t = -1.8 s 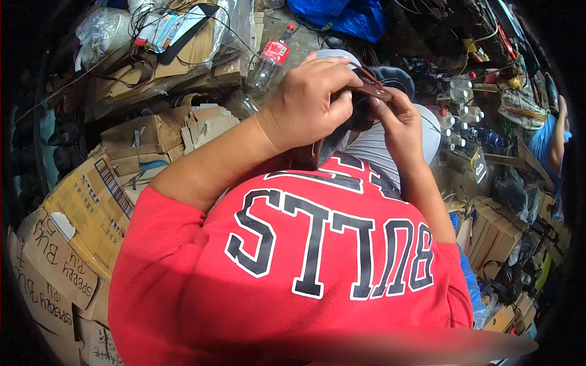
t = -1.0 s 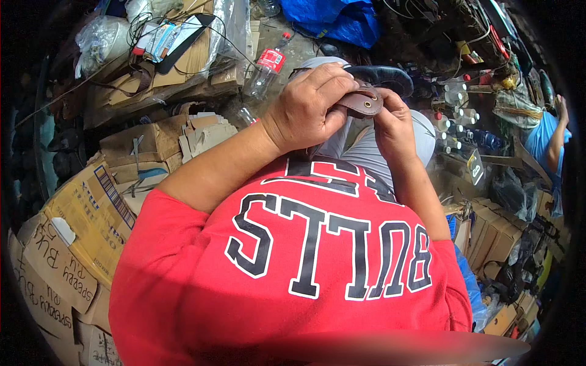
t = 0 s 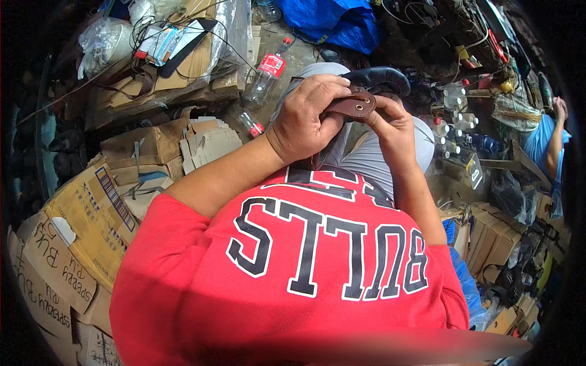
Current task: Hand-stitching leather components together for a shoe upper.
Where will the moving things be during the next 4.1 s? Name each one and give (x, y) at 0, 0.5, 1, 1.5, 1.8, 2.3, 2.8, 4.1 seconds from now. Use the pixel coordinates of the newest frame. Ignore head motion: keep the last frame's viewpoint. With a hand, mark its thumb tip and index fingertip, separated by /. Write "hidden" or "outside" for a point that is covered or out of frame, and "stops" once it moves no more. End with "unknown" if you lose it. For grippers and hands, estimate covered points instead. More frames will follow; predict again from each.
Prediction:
left hand: (332, 111)/(348, 93) (335, 110)/(349, 92) (337, 108)/(348, 89) (337, 110)/(348, 92) (336, 108)/(350, 89) (340, 112)/(349, 92) (340, 108)/(351, 87) (347, 108)/(355, 92)

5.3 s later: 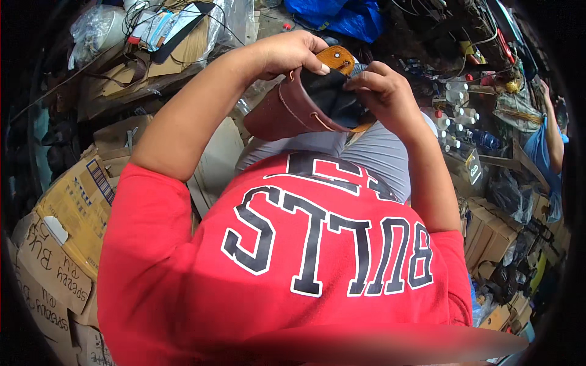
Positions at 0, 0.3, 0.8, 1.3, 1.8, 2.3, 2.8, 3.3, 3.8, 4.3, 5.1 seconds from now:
brown and navy leather shoe upper: (311, 99) (312, 96) (328, 111) (379, 97) (381, 98) (381, 94) (338, 106) (335, 111) (328, 93) (316, 87) (314, 85)
needle with dark thread: hidden hidden hidden hidden hidden hidden (353, 77) (366, 98) (380, 65) (347, 59) (345, 59)
left hand: (326, 73)/(334, 66) (326, 73)/(334, 66) (338, 75)/(340, 64) (352, 105)/(373, 90) (354, 106)/(378, 89) (353, 102)/(378, 85) (336, 78)/(339, 62) (345, 84)/(349, 68) (327, 65)/(328, 54) (325, 56)/(329, 55) (326, 56)/(330, 54)
right hand: (360, 94)/(349, 86) (366, 91)/(359, 87) (371, 91)/(372, 80) (381, 106)/(376, 99) (379, 106)/(373, 96) (380, 102)/(378, 92) (360, 88)/(360, 82) (373, 108)/(375, 105) (390, 87)/(388, 72) (360, 74)/(356, 64) (358, 73)/(355, 63)

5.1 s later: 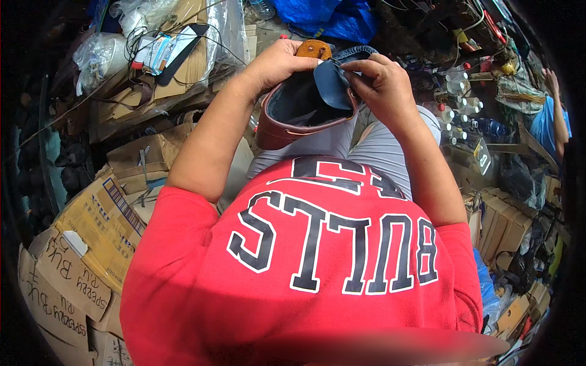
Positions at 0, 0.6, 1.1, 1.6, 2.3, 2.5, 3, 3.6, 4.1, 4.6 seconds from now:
brown and navy leather shoe upper: (311, 94) (316, 103) (316, 95) (317, 95) (319, 94) (316, 92) (316, 91) (320, 102) (320, 102) (326, 122)
needle with dark thread: (337, 65) (339, 66) (355, 72) (354, 71) (362, 73) (360, 72) (352, 68) (352, 75) (355, 78) hidden
left hand: (320, 64)/(324, 61) (329, 77)/(328, 66) (338, 70)/(338, 67) (337, 73)/(337, 68) (340, 70)/(336, 65) (341, 67)/(339, 65) (340, 67)/(338, 66) (342, 82)/(339, 72) stops
right hand: (352, 77)/(347, 67) (359, 83)/(342, 70) (374, 88)/(361, 75) (374, 87)/(364, 73) (369, 82)/(368, 71) (368, 81)/(367, 73) (360, 77)/(360, 69) (373, 91)/(359, 81) (379, 91)/(364, 84) (366, 86)/(355, 83)

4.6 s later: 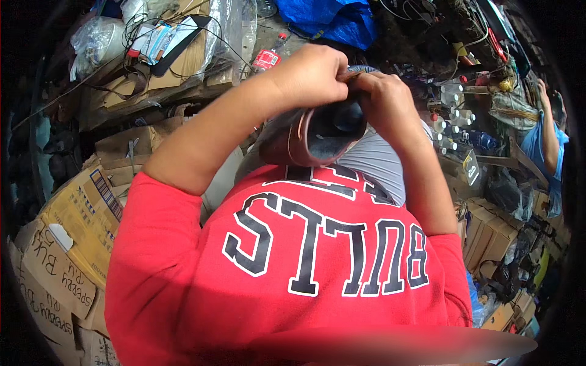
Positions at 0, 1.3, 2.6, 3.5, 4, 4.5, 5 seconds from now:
brown and navy leather shoe upper: (320, 125) (320, 84) (307, 77) (228, 45) (279, 131) (271, 130) (302, 83)
needle with dark thread: hidden (366, 92) (394, 121) (451, 139) (429, 145) (356, 95) (348, 119)
left hand: (340, 87)/(336, 76) (326, 73)/(346, 73) (326, 74)/(323, 65) (247, 12)/(237, 27) (311, 119)/(302, 106) (289, 108)/(282, 103) (312, 80)/(306, 74)
right hand: (363, 92)/(353, 88) (374, 97)/(372, 90) (406, 135)/(403, 134) (459, 160)/(461, 160) (441, 166)/(440, 155) (372, 93)/(370, 85) (363, 126)/(355, 131)

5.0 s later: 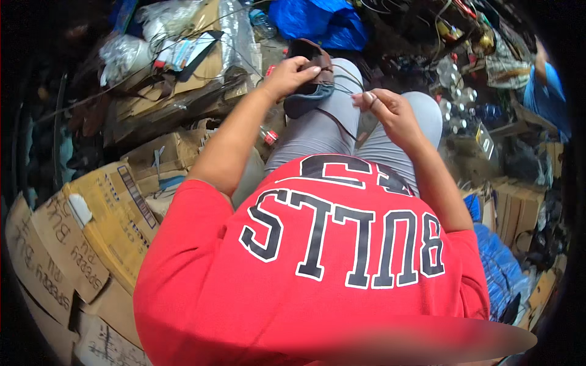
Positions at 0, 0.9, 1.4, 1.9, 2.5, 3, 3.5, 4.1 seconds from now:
brown and navy leather shoe upper: (309, 80) (309, 82) (325, 83) (312, 82) (319, 84) (316, 83) (314, 84) (322, 85)
needle with dark thread: (353, 93) (404, 72) (441, 84) (445, 100) (363, 83) (335, 84) (337, 88) hidden
left hand: (317, 74)/(311, 73) (316, 86)/(316, 74) (331, 87)/(323, 69) (314, 80)/(309, 75) (320, 78)/(318, 78) (317, 79)/(315, 77) (322, 79)/(325, 77) (331, 85)/(343, 79)
right hand: (366, 95)/(362, 105) (415, 69)/(417, 67) (473, 85)/(467, 80) (525, 116)/(521, 108) (385, 84)/(376, 74) (350, 91)/(343, 82) (347, 91)/(343, 86) (352, 95)/(350, 91)

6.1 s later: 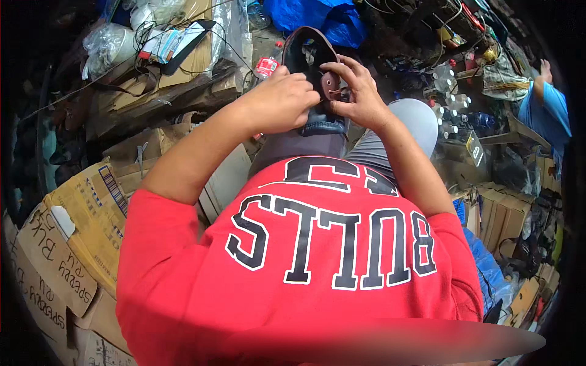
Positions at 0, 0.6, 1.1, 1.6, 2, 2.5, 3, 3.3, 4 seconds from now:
needle with dark thread: hidden (335, 66) (334, 74) (333, 79) (334, 79) (336, 81) (337, 81) (332, 81) (319, 82)
left hand: (303, 110)/(304, 104) (327, 69)/(330, 68) unknown
right hand: (333, 104)/(326, 66) (331, 88)/(333, 52) (341, 90)/(343, 54) (356, 79)/(350, 63) (358, 80)/(351, 65) (358, 81)/(352, 65) (336, 94)/(345, 55) (330, 99)/(336, 55) (322, 99)/(332, 61)

